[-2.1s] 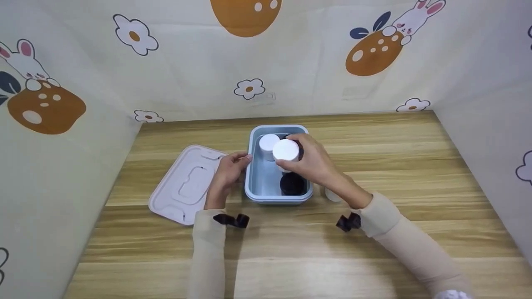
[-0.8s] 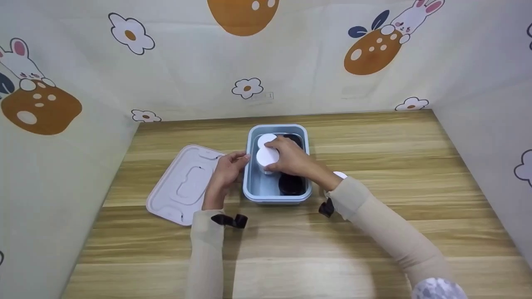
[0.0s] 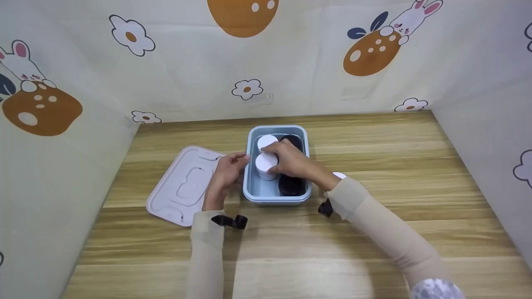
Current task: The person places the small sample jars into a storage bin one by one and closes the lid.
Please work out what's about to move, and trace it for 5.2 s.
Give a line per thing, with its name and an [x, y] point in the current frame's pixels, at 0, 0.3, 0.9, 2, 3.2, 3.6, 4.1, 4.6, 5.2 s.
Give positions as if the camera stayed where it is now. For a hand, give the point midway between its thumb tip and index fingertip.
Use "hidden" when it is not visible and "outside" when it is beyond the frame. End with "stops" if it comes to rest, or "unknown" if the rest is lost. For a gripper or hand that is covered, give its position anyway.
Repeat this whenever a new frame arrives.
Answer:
small white jar: [338, 180] [338, 180] [338, 180] [338, 180] [338, 186] [338, 186] [337, 182] [338, 174] [335, 165]
right hand: [261, 164] [263, 158] [276, 149] [320, 166] [328, 185] [329, 190] [328, 183] [329, 172] [328, 167]

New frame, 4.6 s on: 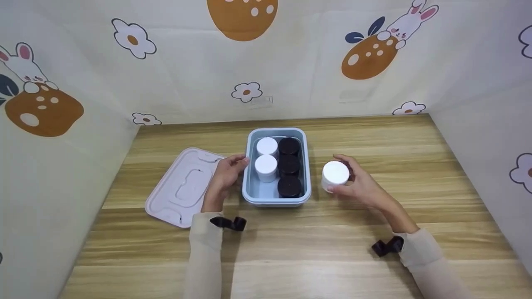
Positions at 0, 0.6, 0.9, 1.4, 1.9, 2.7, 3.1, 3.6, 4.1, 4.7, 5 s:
small white jar: [335, 176] [332, 167] [323, 164] [301, 162] [283, 166] [267, 176] [264, 182] stops
left hand: [244, 160] [245, 160] [245, 159] [245, 160] [245, 160] [246, 160] [245, 160] [246, 159] [236, 160] [188, 166] [171, 169]
right hand: [328, 175] [326, 170] [316, 166] [295, 163] [277, 168] [261, 177] [259, 184] [258, 187] [253, 177] [224, 196] [215, 199]

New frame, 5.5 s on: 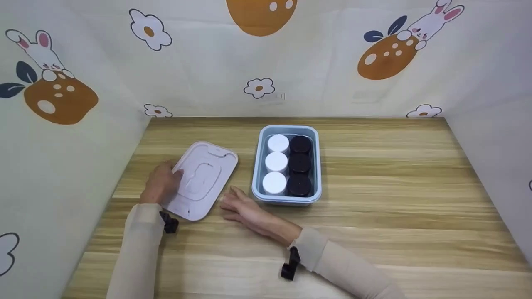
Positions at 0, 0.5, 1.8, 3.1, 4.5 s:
white plastic bin lid: [199, 180] [200, 182] [201, 180] [226, 194] [276, 163]
left hand: [174, 171] [168, 177] [173, 170] [220, 172] [243, 152]
right hand: [225, 195] [222, 196] [208, 198] [230, 174] [298, 156]

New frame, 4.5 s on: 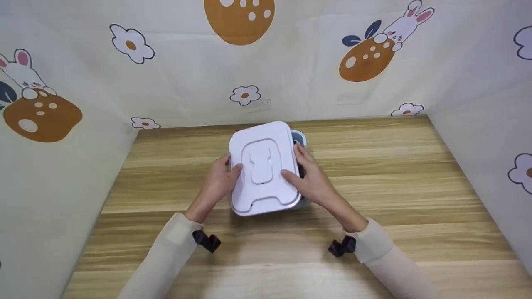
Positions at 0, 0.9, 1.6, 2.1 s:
white plastic bin lid: [263, 169] [278, 166] stops
left hand: [232, 160] [248, 153] stops
right hand: [286, 160] [300, 161] stops

